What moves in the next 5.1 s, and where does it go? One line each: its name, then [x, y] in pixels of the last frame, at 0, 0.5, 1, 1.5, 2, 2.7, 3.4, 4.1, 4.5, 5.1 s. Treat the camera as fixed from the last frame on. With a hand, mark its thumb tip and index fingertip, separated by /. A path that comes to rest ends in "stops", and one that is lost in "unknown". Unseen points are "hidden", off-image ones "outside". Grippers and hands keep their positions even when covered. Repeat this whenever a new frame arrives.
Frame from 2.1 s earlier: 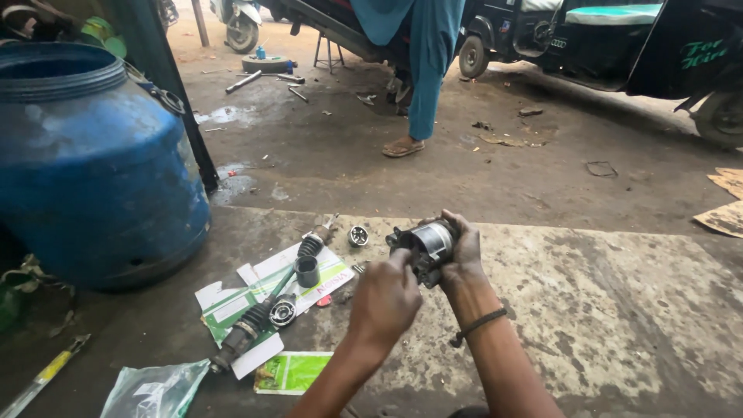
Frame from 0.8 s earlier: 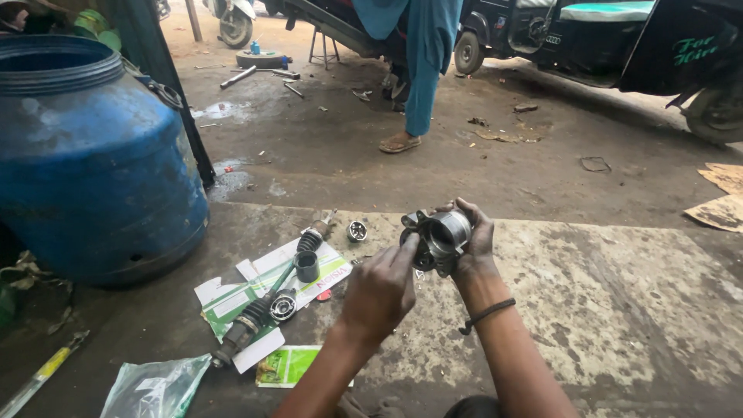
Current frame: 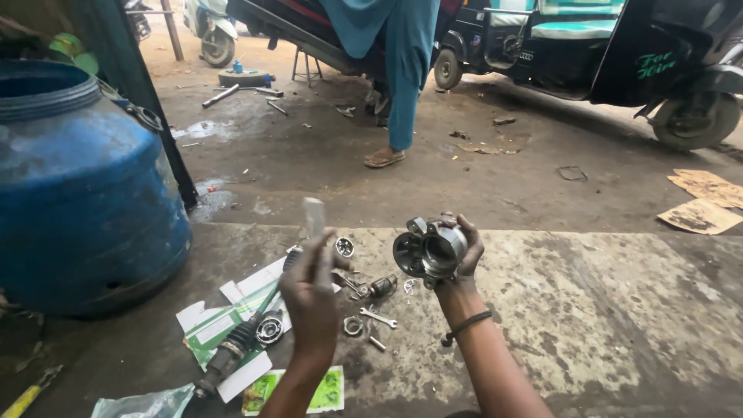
metal starter motor housing: [431, 250] [406, 263] [402, 252] [398, 251] [403, 249] [402, 247] [406, 245] [425, 244] [432, 243] [444, 245]
flat metal scraper blade: [315, 230] [361, 224] [373, 258] [385, 253] [388, 267] [386, 264] [385, 247] [403, 264] stops
left hand: [336, 255]/[342, 236] [376, 255]/[377, 237] [363, 271]/[366, 248] [375, 279]/[382, 253] [389, 271]/[396, 270] [390, 270]/[389, 264] [390, 267]/[394, 261] [407, 267]/[416, 266] [394, 276]/[399, 246] [404, 264]/[408, 259]
right hand: [462, 215]/[456, 222] [437, 217]/[400, 234] [424, 223]/[399, 229] [422, 230]/[401, 231] [424, 223]/[407, 227] [425, 221]/[409, 228] [433, 222]/[415, 227] [450, 219]/[422, 220] [455, 214]/[428, 213] [466, 211]/[442, 216]

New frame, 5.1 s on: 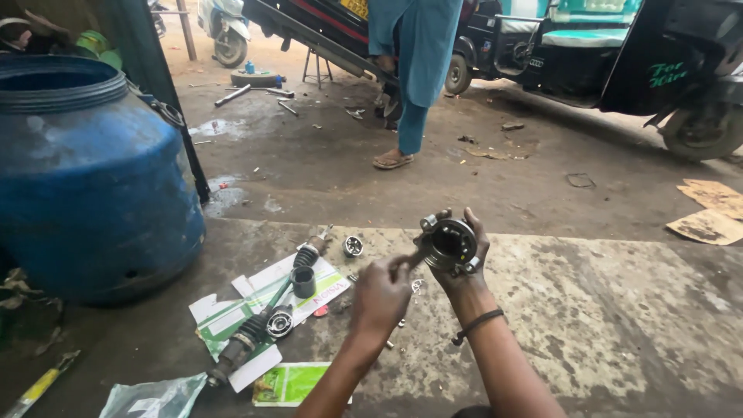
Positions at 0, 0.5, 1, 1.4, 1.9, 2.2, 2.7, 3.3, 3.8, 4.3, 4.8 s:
metal starter motor housing: [449, 243] [432, 246] [445, 249] [437, 246] [433, 245] [439, 246] [442, 242] [436, 245] stops
left hand: [410, 261]/[413, 257] [396, 267]/[401, 238] [424, 267]/[428, 267] [424, 273]/[418, 256] [421, 268]/[413, 255] [425, 259]/[428, 264] [395, 265]/[399, 248] [410, 270]/[415, 273] [404, 265]/[403, 261] [404, 264]/[408, 267] [402, 269]/[404, 271]
right hand: [470, 209]/[447, 214] [454, 206]/[424, 218] [467, 213]/[443, 216] [463, 213]/[438, 215] [460, 215]/[437, 216] [462, 214]/[442, 215] [466, 210]/[443, 214] [455, 213]/[437, 219] [462, 211]/[444, 217] [453, 214]/[438, 220] [454, 214]/[433, 221]

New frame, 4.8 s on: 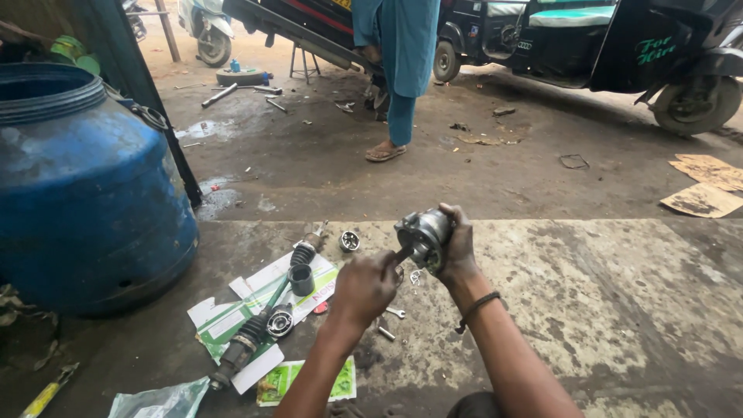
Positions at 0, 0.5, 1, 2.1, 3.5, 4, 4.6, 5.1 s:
metal starter motor housing: [424, 236] [425, 235] [423, 235] [424, 237] [423, 237] [423, 237] [426, 237] [398, 244]
flat metal scraper blade: [401, 254] [398, 250] [395, 247] [403, 257] [399, 253] [404, 257] [385, 253] [358, 245]
left hand: [392, 262]/[394, 264] [387, 267]/[387, 263] [385, 260]/[386, 261] [393, 264]/[396, 261] [390, 262]/[393, 264] [396, 263]/[398, 264] [370, 254]/[376, 257] [357, 252]/[364, 249]
right hand: [443, 204]/[421, 212] [447, 201]/[426, 208] [442, 202]/[423, 209] [443, 204]/[423, 211] [443, 203]/[425, 209] [442, 205]/[425, 211] [447, 206]/[425, 211] [419, 209]/[395, 214]

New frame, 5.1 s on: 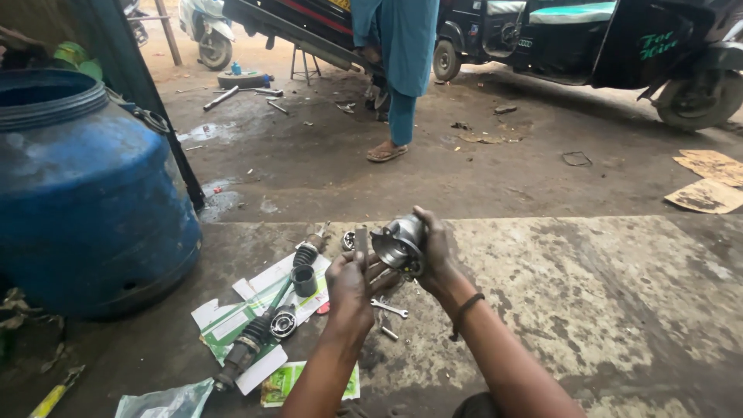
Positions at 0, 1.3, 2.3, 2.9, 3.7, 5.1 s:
flat metal scraper blade: [361, 246] [383, 258] [377, 247] [380, 248] hidden hidden
left hand: [360, 253]/[367, 250] [362, 271]/[373, 260] [364, 265]/[369, 257] [363, 268]/[369, 259] [374, 265]/[381, 252] [393, 248]/[398, 247]
right hand: [421, 209]/[397, 215] [401, 220]/[395, 233] [411, 219]/[402, 229] [415, 211]/[413, 222] [411, 222]/[397, 226] [418, 208]/[404, 220]

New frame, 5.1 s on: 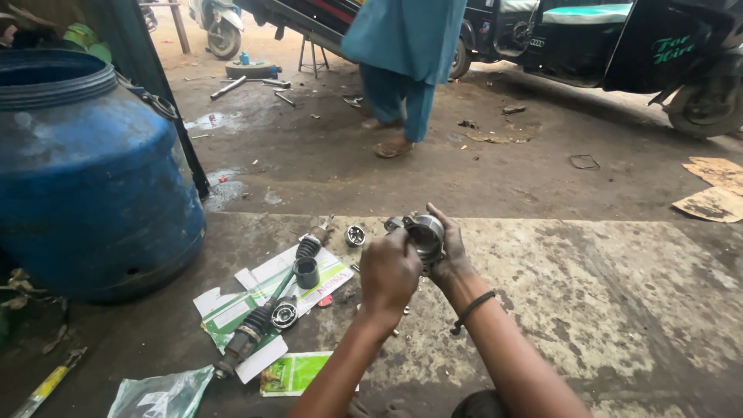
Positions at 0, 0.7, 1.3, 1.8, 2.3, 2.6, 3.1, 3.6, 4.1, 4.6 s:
metal starter motor housing: [420, 237] [420, 235] [426, 233] [426, 232] [419, 235] [423, 233] [411, 231] [398, 235] stops
left hand: [405, 243]/[410, 242] [411, 248]/[413, 245] [414, 249]/[421, 250] [423, 250]/[422, 250] [408, 253]/[405, 251] [401, 263]/[407, 261] [397, 255]/[403, 248] [380, 255]/[377, 254] [379, 255]/[386, 249] [383, 256]/[389, 251]
right hand: [431, 204]/[415, 215] [439, 201]/[423, 209] [446, 204]/[429, 211] [449, 204]/[433, 211] [474, 194]/[431, 206] [484, 187]/[437, 201] [468, 190]/[426, 202] [429, 200]/[403, 208] [419, 202]/[404, 207] [417, 200]/[401, 206]

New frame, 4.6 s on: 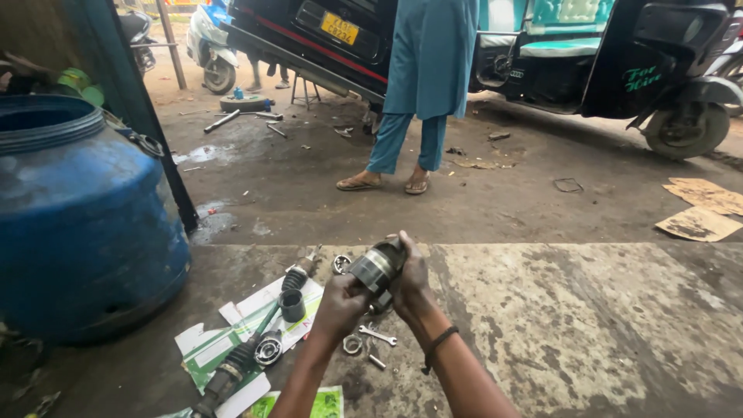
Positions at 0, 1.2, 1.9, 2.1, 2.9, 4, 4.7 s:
left hand: [368, 289]/[375, 283] [357, 285]/[354, 290] [352, 285]/[352, 286] [358, 288]/[357, 291] [357, 290]/[357, 293] [369, 290]/[377, 293] [359, 285]/[363, 287]

